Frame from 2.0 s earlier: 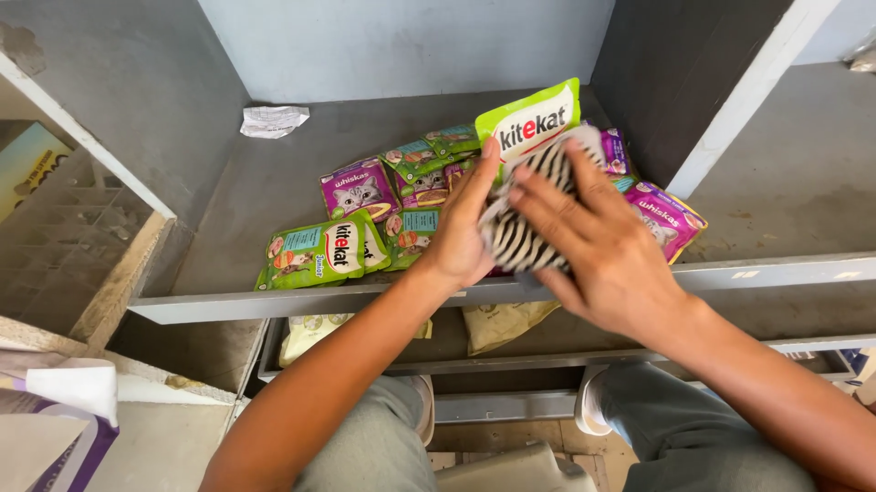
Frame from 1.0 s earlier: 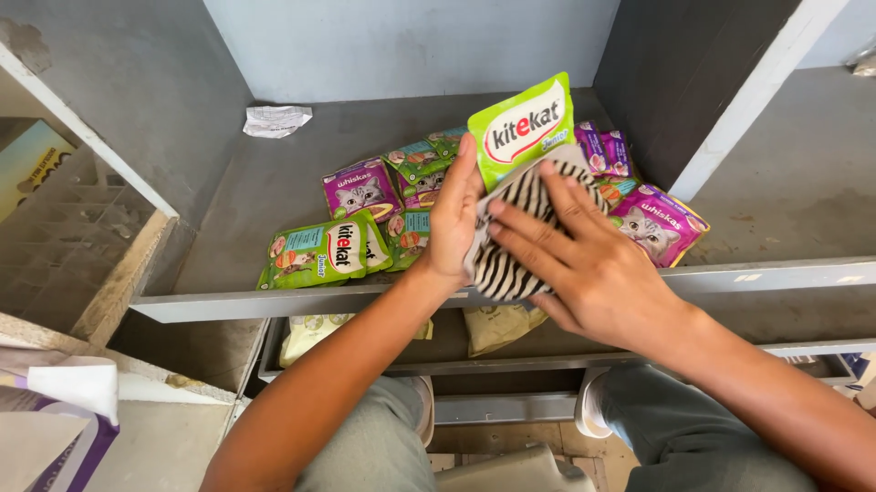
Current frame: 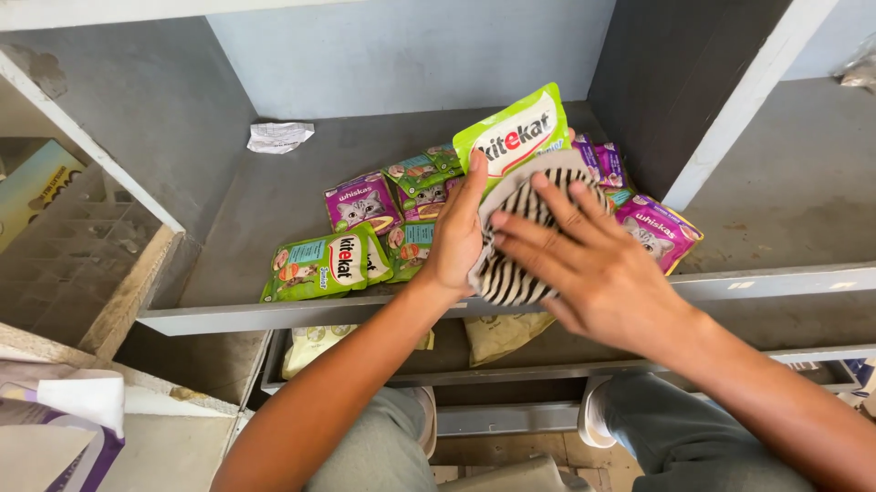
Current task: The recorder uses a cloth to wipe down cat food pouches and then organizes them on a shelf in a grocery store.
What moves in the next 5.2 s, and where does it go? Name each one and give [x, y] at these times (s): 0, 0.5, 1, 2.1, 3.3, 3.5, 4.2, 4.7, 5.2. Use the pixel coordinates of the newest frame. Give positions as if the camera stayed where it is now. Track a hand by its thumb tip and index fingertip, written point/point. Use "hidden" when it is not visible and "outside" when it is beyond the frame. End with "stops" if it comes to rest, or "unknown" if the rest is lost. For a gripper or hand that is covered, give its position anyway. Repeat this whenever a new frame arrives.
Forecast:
green Kitekat Junior pouch: [524, 159] [511, 150] [513, 157] [490, 150] [478, 149] [498, 153] [517, 159] [521, 162] [512, 154]
black-and-white striped cloth: [534, 230] [553, 202] [536, 210] [557, 211] [553, 196] [597, 169] [542, 196] [530, 230] [528, 216]
left hand: [474, 153]/[544, 145] [457, 138]/[531, 119] [470, 148]/[537, 136] [430, 137]/[509, 105] [416, 134]/[498, 106] [434, 142]/[510, 118] [444, 155]/[528, 148] [451, 154]/[526, 140] [454, 151]/[525, 132]
right hand: [549, 290]/[509, 234] [552, 271]/[523, 207] [543, 287]/[510, 224] [554, 273]/[530, 209] [561, 262]/[527, 197] [591, 215]/[586, 147] [539, 272]/[512, 203] [537, 285]/[511, 213] [539, 293]/[500, 231]

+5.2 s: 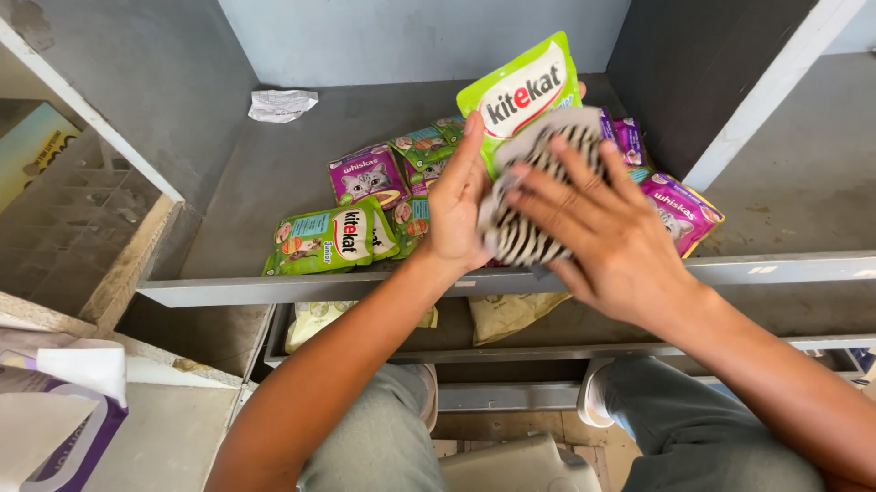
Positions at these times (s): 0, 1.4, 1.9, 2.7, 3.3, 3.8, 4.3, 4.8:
green Kitekat Junior pouch: [530, 120] [485, 109] [551, 138] [568, 141] [561, 136] [551, 159] [556, 141] [542, 138]
black-and-white striped cloth: [543, 189] [548, 184] [560, 170] [551, 194] [562, 196] [585, 156] [546, 195] [560, 172]
left hand: [467, 116]/[544, 97] [419, 100]/[502, 68] [476, 119]/[564, 92] [495, 130]/[585, 117] [502, 137]/[568, 131] [484, 135]/[577, 133] [478, 125]/[572, 124] [505, 135]/[551, 121]
right hand: [552, 270]/[513, 205] [555, 261]/[515, 199] [565, 256]/[528, 192] [560, 255]/[543, 171] [562, 253]/[547, 173] [559, 245]/[548, 160] [549, 264]/[524, 196] [558, 248]/[536, 175]

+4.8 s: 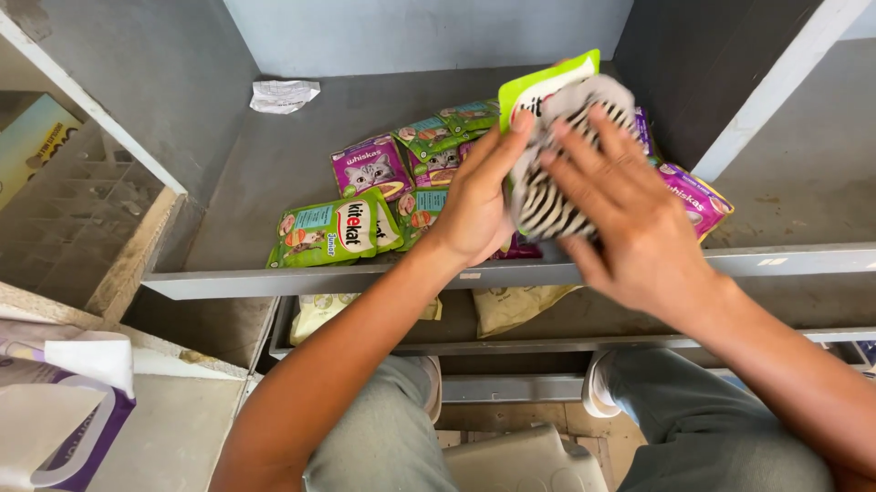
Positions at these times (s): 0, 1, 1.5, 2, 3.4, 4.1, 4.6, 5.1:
green Kitekat Junior pouch: [550, 123] [496, 107] [555, 163] [578, 130] [597, 120] [594, 120] [594, 118] [575, 133]
black-and-white striped cloth: [568, 159] [594, 147] [592, 152] [599, 170] [565, 183] [586, 159] [589, 156] [606, 145]
left hand: [512, 120]/[559, 106] [435, 84]/[526, 63] [489, 125]/[584, 125] [513, 121]/[574, 68] [476, 130]/[581, 132] [487, 141]/[583, 125] [493, 146]/[586, 118] [496, 144]/[572, 118]
right hand: [565, 237]/[544, 162] [588, 221]/[567, 152] [570, 233]/[566, 148] [552, 225]/[608, 114] [553, 248]/[545, 171] [564, 235]/[561, 145] [562, 232]/[565, 144] [567, 228]/[576, 133]

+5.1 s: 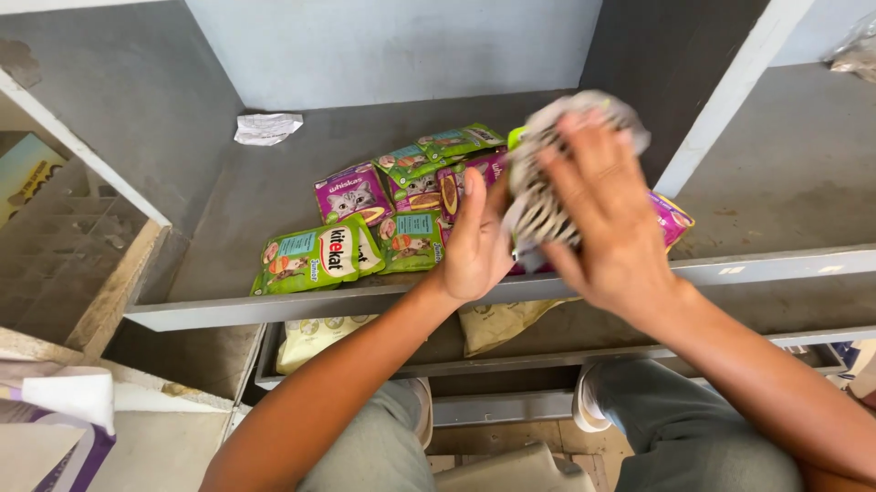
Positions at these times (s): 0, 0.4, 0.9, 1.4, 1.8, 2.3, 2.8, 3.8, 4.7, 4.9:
green Kitekat Junior pouch: [541, 164] [530, 171] [546, 144] [553, 150] [549, 146] [538, 153] [535, 146] [532, 142] [485, 132] [502, 140]
black-and-white striped cloth: [568, 175] [567, 175] [552, 199] [558, 206] [542, 212] [565, 181] [537, 215] [557, 187] [555, 196] [598, 161]
left hand: [469, 176]/[537, 150] [471, 178]/[548, 153] [457, 165]/[543, 155] [476, 166]/[550, 148] [474, 166]/[555, 160] [469, 161]/[546, 137] [488, 158]/[548, 151] [491, 156]/[544, 144] [432, 124]/[514, 91] [452, 130]/[525, 95]
right hand: [540, 252]/[539, 165] [540, 247]/[539, 159] [537, 272]/[519, 191] [544, 273]/[533, 192] [535, 283]/[517, 202] [549, 254]/[538, 172] [544, 282]/[517, 211] [553, 263]/[529, 188] [558, 265]/[530, 193] [583, 226]/[581, 150]

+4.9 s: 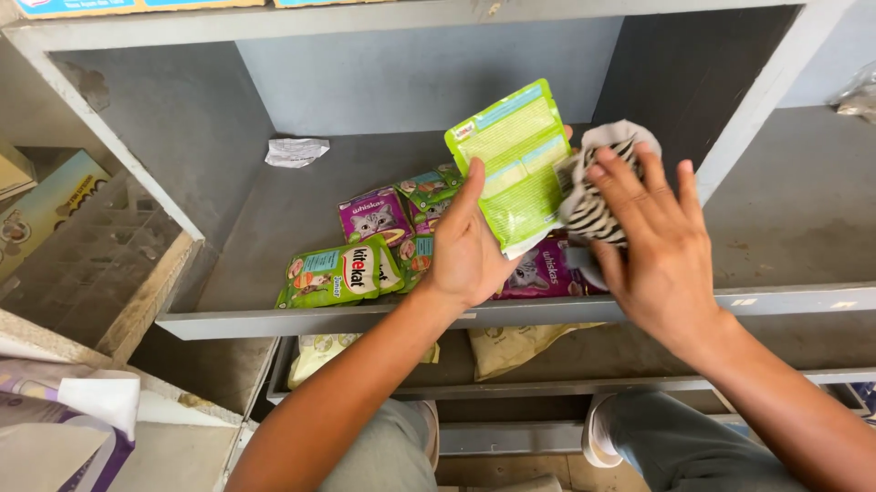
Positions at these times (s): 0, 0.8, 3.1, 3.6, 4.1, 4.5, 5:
green Kitekat Junior pouch: [516, 167] [553, 176] hidden hidden outside outside outside
black-and-white striped cloth: [606, 189] [568, 223] [576, 265] [580, 268] [580, 260] [593, 250] outside
left hand: [471, 156]/[539, 126] [487, 172]/[562, 137] unknown
right hand: [592, 249]/[590, 177] [539, 262]/[564, 176] [576, 285]/[561, 242] [579, 286]/[560, 246] [578, 284]/[559, 246] [597, 265]/[588, 225] [580, 41]/outside

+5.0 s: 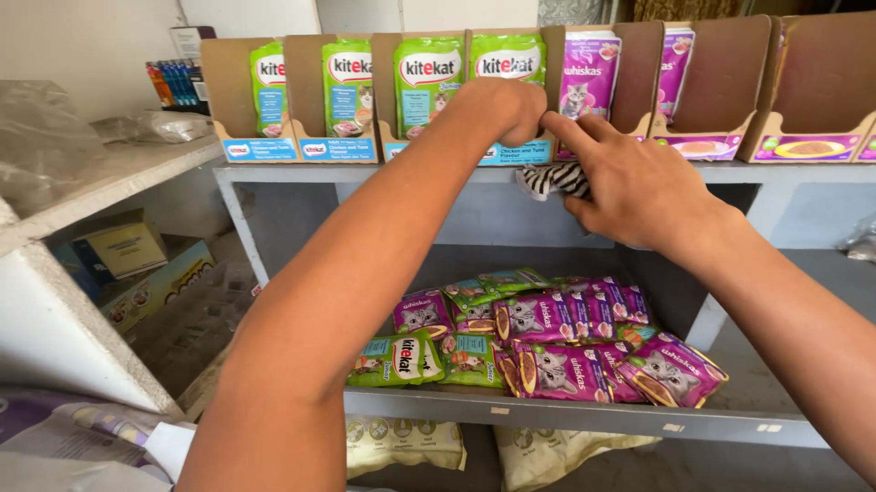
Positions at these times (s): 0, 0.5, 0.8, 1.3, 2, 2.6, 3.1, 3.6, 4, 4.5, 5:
green Kitekat Junior pouch: [506, 77] [502, 73] [500, 75] [525, 97] [497, 71] hidden hidden hidden hidden hidden hidden
black-and-white striped cloth: [557, 182] [542, 184] [536, 190] [559, 275] [582, 407] [683, 406] [779, 404] [734, 373] [716, 320] [569, 311] [572, 301]
purple Whiskas pouch: [534, 317] [534, 317] [534, 317] [534, 317] [534, 317] [534, 317] [535, 314] [548, 297] [576, 291] [580, 302] [554, 296]
left hand: [517, 131]/[516, 125] [502, 127]/[506, 132] [512, 115]/[514, 119] [535, 82]/[523, 75] [498, 121]/[507, 104] [507, 257]/[492, 267] [515, 322]/[527, 289] [538, 315]/[536, 299] [575, 305]/[582, 292] [533, 317]/[575, 282] [498, 295]/[564, 282]
right hand: [569, 206]/[550, 119] [561, 211]/[554, 125] [551, 214]/[546, 130] [574, 301]/[578, 241] [594, 426]/[581, 380] unknown

